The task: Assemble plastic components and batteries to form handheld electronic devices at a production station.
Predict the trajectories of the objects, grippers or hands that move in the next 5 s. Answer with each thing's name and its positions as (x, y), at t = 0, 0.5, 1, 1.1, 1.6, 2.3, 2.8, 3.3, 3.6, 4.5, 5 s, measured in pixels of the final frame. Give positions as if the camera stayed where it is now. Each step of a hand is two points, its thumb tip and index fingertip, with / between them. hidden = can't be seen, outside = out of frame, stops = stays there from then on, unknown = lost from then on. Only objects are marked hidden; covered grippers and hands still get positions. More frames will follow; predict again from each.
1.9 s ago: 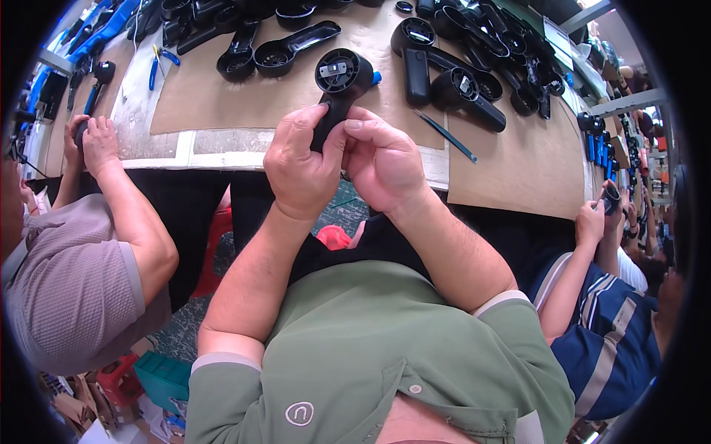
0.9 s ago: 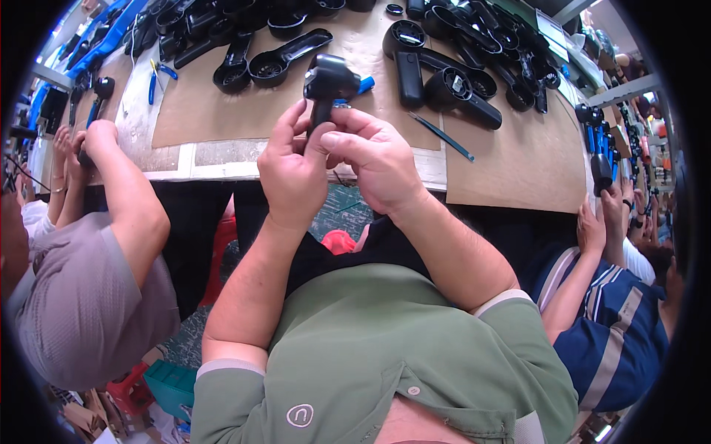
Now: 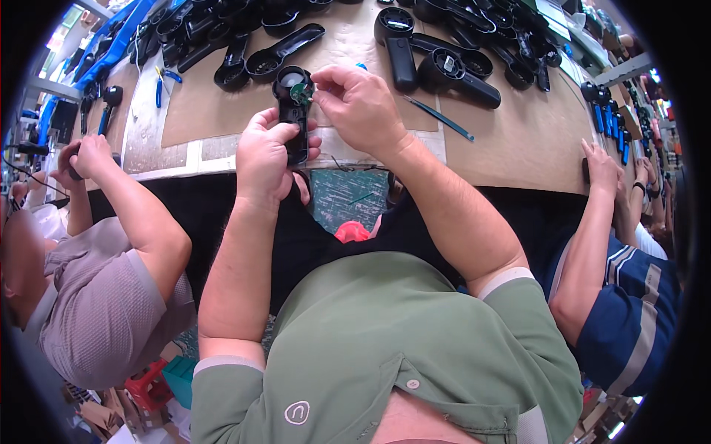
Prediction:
assembled black handheld fan: (399, 49) (399, 49) (399, 49) (399, 49) (399, 49) (399, 49) (399, 49) (399, 49) (399, 49) outside (165, 101)
assembled black handheld fan: (457, 79) (457, 79) (457, 79) (457, 79) (457, 79) (457, 79) (457, 79) (457, 79) (440, 70) (453, 60) (196, 40)
left hand: (288, 122)/(285, 111) (300, 131)/(288, 107) (302, 133)/(291, 108) (302, 133)/(291, 108) (302, 133)/(291, 107) (296, 131)/(286, 109) (297, 127)/(285, 108) (278, 105)/(283, 120) (261, 88)/(260, 112) outside (143, 89)/(164, 80)
right hand: (322, 93)/(316, 82) (320, 99)/(317, 93) (319, 100)/(317, 95) (319, 100)/(316, 95) (317, 100)/(314, 97) (307, 103)/(310, 105) (309, 106)/(309, 108) (311, 116)/(300, 113) (447, 82)/(443, 62) (436, 74)/(441, 69) (197, 62)/(206, 49)

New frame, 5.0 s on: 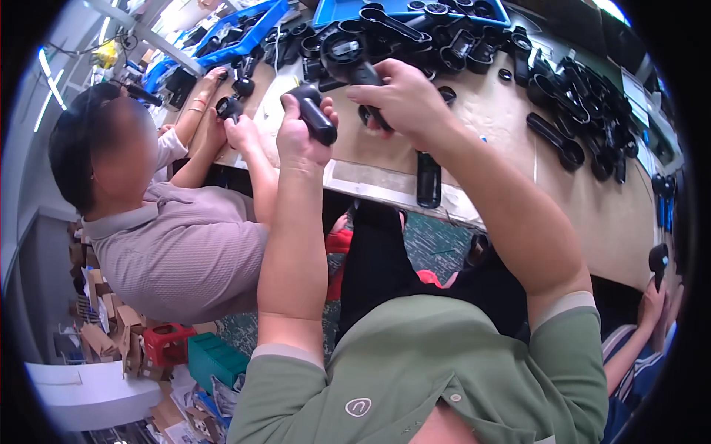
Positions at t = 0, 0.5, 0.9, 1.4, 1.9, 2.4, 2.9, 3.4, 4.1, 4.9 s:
assembled black handheld fan: (311, 111) (290, 65) (275, 49) (221, 77) (176, 98) (188, 137) hidden hidden hidden hidden
assembled black handheld fan: (359, 72) (319, 43) (294, 34) (223, 76) (176, 90) hidden hidden hidden hidden hidden
left hand: (292, 92)/(311, 91) (291, 63)/(299, 55) (278, 43)/(286, 38) (210, 67)/(211, 72) (193, 99)/(186, 109) (178, 112)/(171, 122) (206, 62)/(193, 76) (381, 64)/(383, 67) (443, 188)/(409, 160) (447, 199)/(422, 166)
right hand: (363, 95)/(366, 84) (321, 61)/(329, 50) (301, 40)/(313, 41) (541, 93)/(531, 81) (560, 227)/(559, 212) (547, 226)/(546, 210) (543, 220)/(542, 205) (536, 207)/(538, 194) (452, 155)/(447, 148) (443, 160)/(437, 157)

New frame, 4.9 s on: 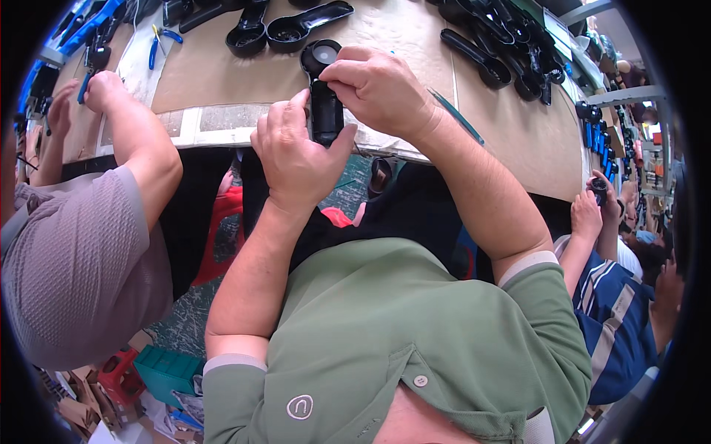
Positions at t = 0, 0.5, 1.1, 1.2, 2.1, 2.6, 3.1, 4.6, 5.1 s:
blue cylindrical battery: (376, 60) (376, 60) (376, 60) (376, 60) (376, 60) (363, 63) (361, 67) (349, 91) (339, 94)
left hand: (346, 128)/(309, 94) (347, 129)/(311, 95) (302, 91)/(306, 60) (308, 75)/(326, 45) (316, 103)/(326, 81) (314, 102)/(324, 80) (320, 98)/(326, 78) (318, 99)/(325, 78) (313, 96)/(321, 78)
right hand: (336, 82)/(328, 79) (337, 85)/(325, 83) (347, 96)/(331, 79) (348, 97)/(333, 78) (355, 103)/(334, 83) (380, 61)/(361, 45) (373, 75)/(363, 65) (366, 99)/(370, 96) (356, 103)/(358, 100)

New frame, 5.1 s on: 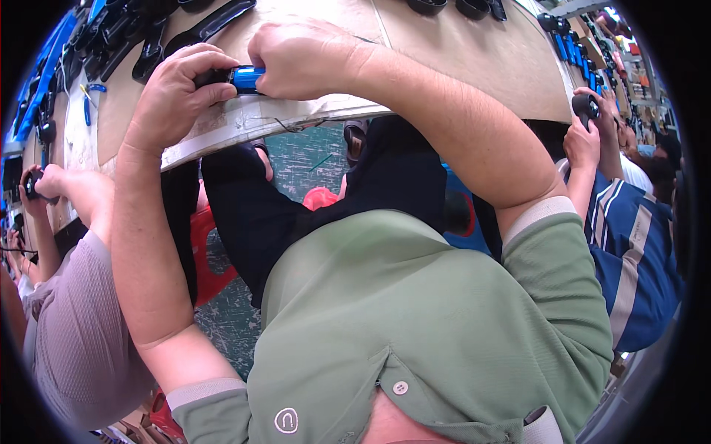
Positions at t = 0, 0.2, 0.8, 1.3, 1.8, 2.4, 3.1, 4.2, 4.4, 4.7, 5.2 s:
black fan housing half with motor: (235, 82) (235, 81) (238, 80) (239, 79) (239, 79) (234, 85) (262, 53) (261, 59) stops
blue cylindrical battery: (253, 78) (254, 78) (260, 77) (261, 78) (257, 79) (253, 83) (292, 48) (289, 54) stops
black fan cover with grille: outside outside outside outside outside outside outside (348, 28) (349, 39) (351, 32) (349, 25)
left hand: (232, 89)/(233, 69) (231, 88)/(234, 68) (232, 83)/(236, 65) (234, 81)/(237, 65) (230, 88)/(231, 68) (226, 98)/(230, 74) (256, 66)/(254, 48) (257, 73)/(253, 55) (257, 71)/(253, 53) (257, 73)/(255, 55) (254, 79)/(248, 42)
right hand: (273, 80)/(278, 76) (267, 77)/(274, 75) (255, 77)/(264, 75) (254, 73)/(263, 72) (263, 76)/(265, 75) (282, 86)/(283, 87) outside (371, 40)/(360, 21) (362, 50)/(358, 26) stops

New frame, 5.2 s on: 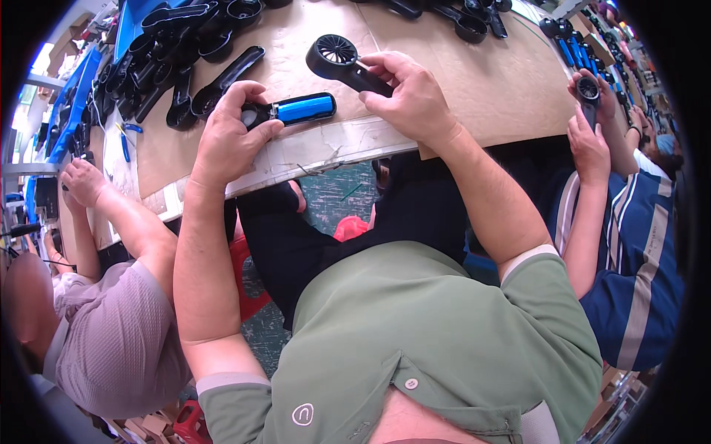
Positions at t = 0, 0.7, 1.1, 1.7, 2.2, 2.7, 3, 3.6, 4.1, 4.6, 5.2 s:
black fan housing half with motor: (282, 112) (283, 113) (280, 117) (276, 123) (275, 123) (279, 123) (280, 123) (278, 122) (277, 121) (277, 122) (273, 126)
black fan cover with grille: (354, 72) (321, 76) (295, 81) (272, 108) (272, 110) stops
left hand: (277, 126)/(267, 93) (280, 131)/(260, 85) (273, 151)/(226, 80) (267, 144)/(249, 71) (260, 138)/(262, 86) (259, 139)/(263, 92) (261, 138)/(269, 97) (266, 135)/(269, 99) (264, 133)/(263, 101) (268, 136)/(258, 104) (271, 132)/(258, 106)

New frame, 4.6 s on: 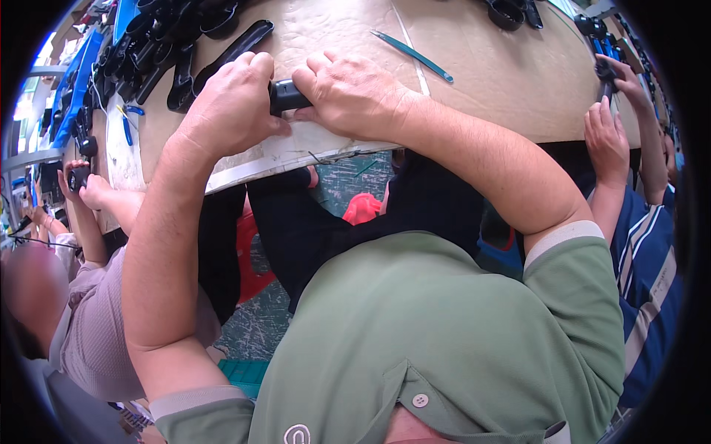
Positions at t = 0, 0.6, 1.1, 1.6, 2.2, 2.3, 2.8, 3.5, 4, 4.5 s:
black fan housing half with motor: (287, 103) (282, 107) (278, 107) (285, 89) (286, 90) (285, 89) (281, 94) (277, 99) (269, 92) (268, 92)
black fan cover with grille: (287, 92) (282, 96) (277, 96) (283, 97) (282, 100) (282, 98) (278, 101) (274, 109) (266, 104) (264, 102)
left hand: (276, 117)/(265, 83) (279, 113)/(265, 86) (281, 110)/(264, 86) (268, 74)/(276, 78) (265, 72)/(276, 75) (266, 71)/(276, 75) (264, 73)/(269, 75) (264, 70)/(267, 73) (264, 32)/(269, 59) (263, 20)/(266, 54)
right hand: (299, 109)/(312, 83) (296, 108)/(311, 85) (299, 102)/(307, 86) (306, 93)/(305, 76) (287, 106)/(294, 85) (287, 108)/(293, 84) (285, 108)/(302, 85) (277, 113)/(285, 94) (285, 115)/(292, 89) (271, 115)/(280, 84)

